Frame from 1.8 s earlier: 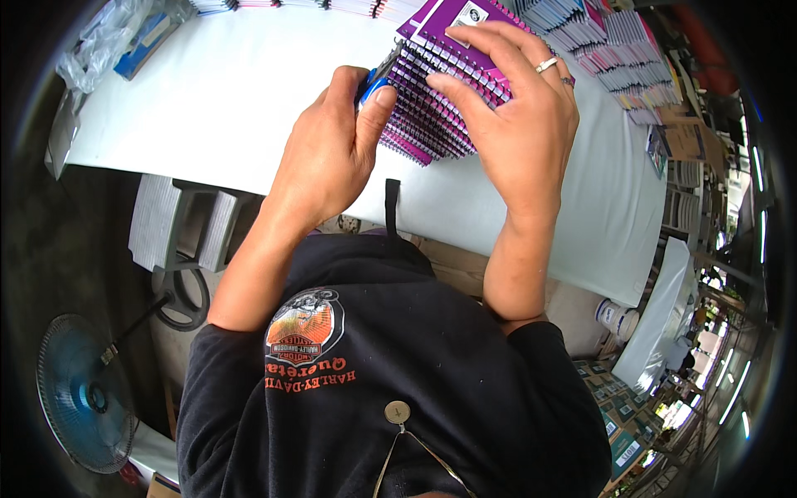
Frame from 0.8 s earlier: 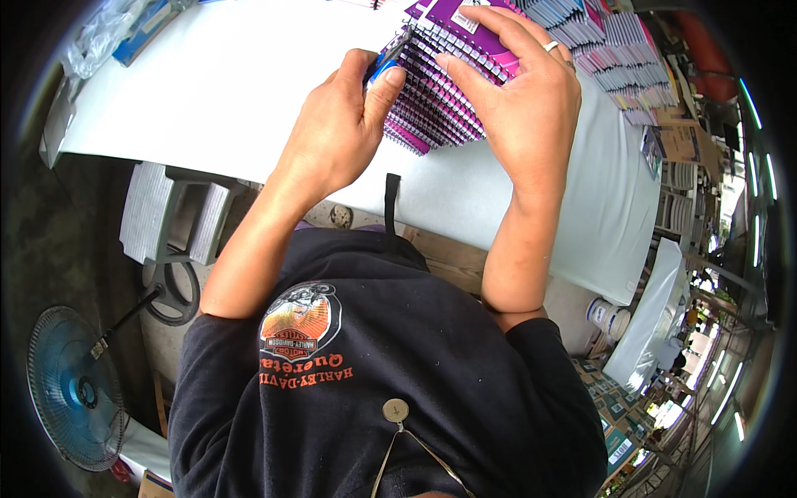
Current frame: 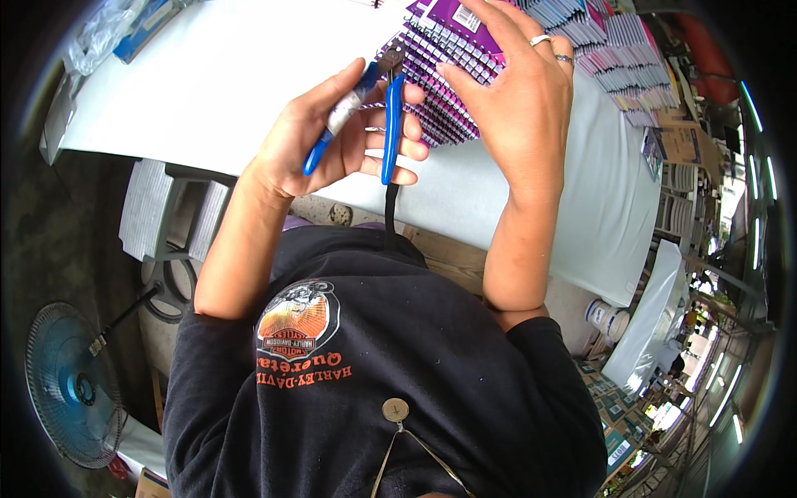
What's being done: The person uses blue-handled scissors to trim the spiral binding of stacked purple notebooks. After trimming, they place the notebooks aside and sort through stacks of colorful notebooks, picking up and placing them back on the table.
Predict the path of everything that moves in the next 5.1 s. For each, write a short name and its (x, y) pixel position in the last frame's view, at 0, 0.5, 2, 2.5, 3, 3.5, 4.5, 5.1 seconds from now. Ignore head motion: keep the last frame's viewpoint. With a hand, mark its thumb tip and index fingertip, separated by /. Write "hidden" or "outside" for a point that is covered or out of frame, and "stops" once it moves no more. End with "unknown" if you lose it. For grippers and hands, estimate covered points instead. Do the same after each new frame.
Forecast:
blue-handled cutters: (372, 105) (353, 93) (353, 112) (356, 117) (350, 121) (359, 91) (356, 97) (345, 108)
left hand: (355, 58)/(418, 96) (339, 51)/(413, 81) (346, 74)/(395, 104) (340, 82)/(395, 110) (330, 83)/(389, 112) (364, 98)/(362, 100) (356, 102)/(360, 121) (364, 110)/(354, 113)
right hand: (455, 69)/(478, 4) (461, 67)/(483, 5) (456, 83)/outside (457, 83)/outside (454, 82)/outside (453, 80)/outside (445, 83)/outside (439, 80)/outside

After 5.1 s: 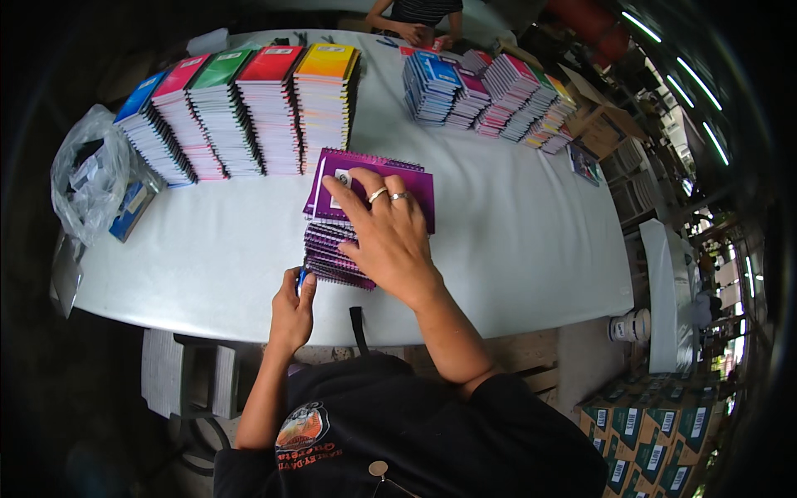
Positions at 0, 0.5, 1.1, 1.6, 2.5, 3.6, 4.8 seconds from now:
blue-handled cutters: (301, 276) (304, 299) (312, 294) (313, 292) (318, 293) (320, 272) (315, 274)
left hand: (314, 275)/(310, 277) (289, 275)/(329, 286) (298, 270)/(336, 282) (298, 270)/(337, 281) (301, 272)/(338, 282) (322, 274)/(326, 280) (318, 276)/(313, 280)
right hand: (349, 241)/(335, 179) (354, 238)/(336, 179) (357, 233)/(339, 175) (363, 232)/(341, 171) (412, 261)/(468, 205) (368, 265)/(380, 235) (367, 267)/(375, 239)

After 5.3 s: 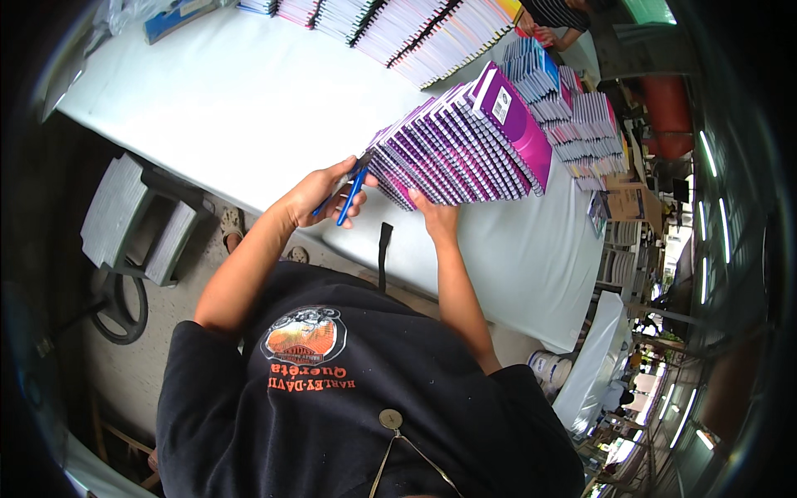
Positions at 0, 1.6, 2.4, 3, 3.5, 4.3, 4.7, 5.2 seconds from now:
blue-handled cutters: (349, 188) (359, 174) (348, 182) (347, 189) (356, 190) (350, 192) (349, 199) (341, 202)
left hand: (353, 160)/(371, 187) (359, 178)/(344, 176) (336, 155)/(360, 181) (344, 167)/(346, 188) (334, 160)/(362, 186) (329, 162)/(353, 189) (340, 173)/(346, 197) (339, 175)/(337, 197)
right hand: (410, 190)/(425, 170) (397, 196)/(420, 172) (393, 197)/(412, 170) (392, 197)/(420, 167) (387, 198)/(438, 168) (382, 195)/(432, 167) stops

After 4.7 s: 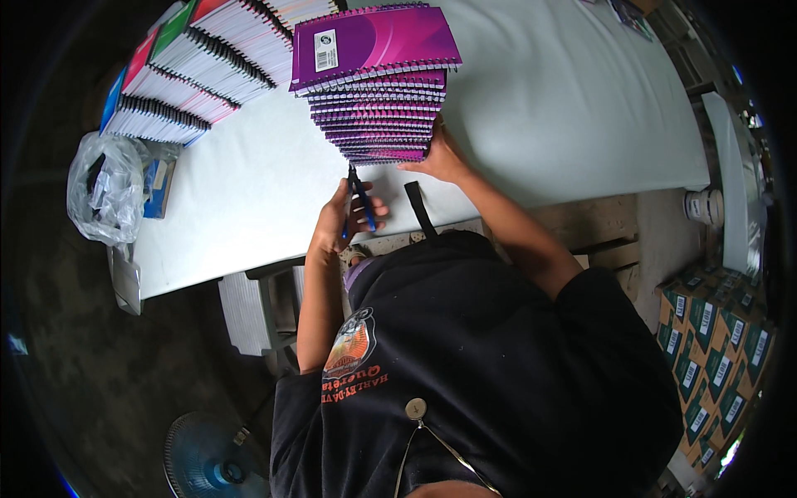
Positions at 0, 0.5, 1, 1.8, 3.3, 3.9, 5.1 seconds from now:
blue-handled cutters: (356, 198) (359, 201) (350, 199) (356, 198) (311, 206) (150, 237) (150, 237)
tall stack of purple spiral notebooks: (376, 92) (376, 92) (376, 92) (376, 92) (376, 92) (390, 89) outside
left hand: (346, 179)/(372, 187) (351, 178)/(370, 191) (341, 182)/(373, 182) (350, 175)/(381, 185) (326, 215)/(316, 192) (225, 193)/(209, 179) (367, 82)/(363, 75)
right hand: (398, 165)/(413, 106) (402, 164)/(417, 105) (404, 161)/(407, 121) (408, 163)/(414, 123) (415, 162)/(431, 124) (438, 168)/(464, 153) (451, 10)/(421, 12)

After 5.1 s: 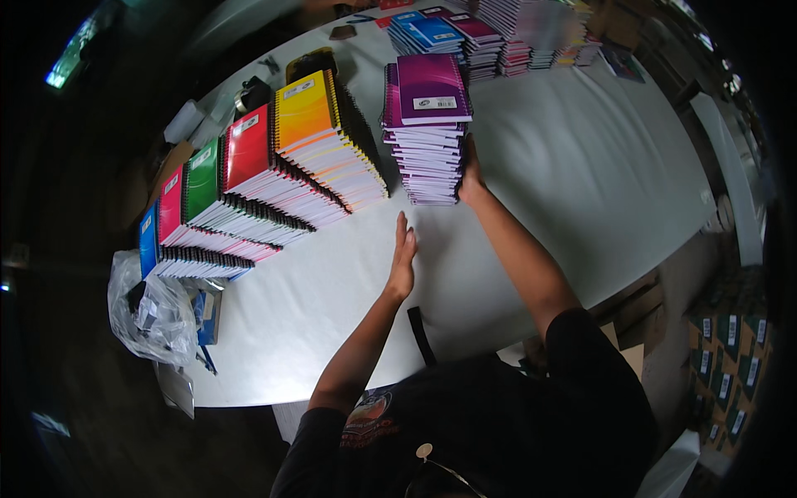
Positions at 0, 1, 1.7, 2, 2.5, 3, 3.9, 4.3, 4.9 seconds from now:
bunch of assorted-color spiral notebooks: hidden hidden hidden hidden hidden hidden (468, 211) (430, 237) (438, 253)
left hand: (409, 234)/(399, 213) (194, 258)/(208, 246) (202, 275)/(214, 266) (199, 262)/(212, 253) (198, 266)/(216, 259) (195, 284)/(208, 274) (447, 245)/(460, 201) (330, 154)/(330, 132) (336, 151)/(328, 118)

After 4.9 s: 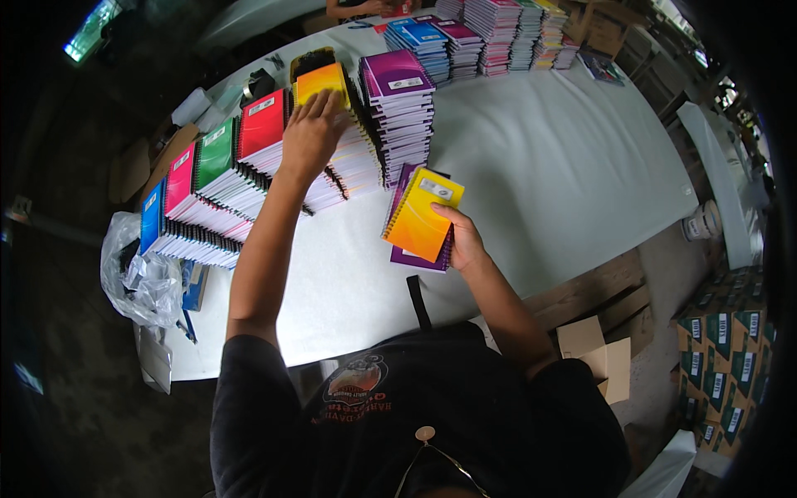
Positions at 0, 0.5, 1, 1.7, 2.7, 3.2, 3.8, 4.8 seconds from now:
bunch of assorted-color spiral notebooks: (422, 217) (400, 235) (355, 244) (334, 257) (334, 268) (356, 277) (333, 270) (351, 270)
left hand: (342, 117)/(340, 90) (278, 153)/(271, 126) (235, 188)/(221, 158) (190, 218)/(180, 204) (332, 290)/(314, 252) (366, 297)/(345, 267) (172, 230)/(158, 214) (294, 268)/(287, 223)
right hand: (436, 203)/(419, 196) (415, 212)/(396, 211) (364, 224)/(351, 221) (345, 232)/(328, 233) (340, 286)/(343, 235) (352, 301)/(359, 262) (332, 266)/(331, 256) (368, 273)/(356, 259)

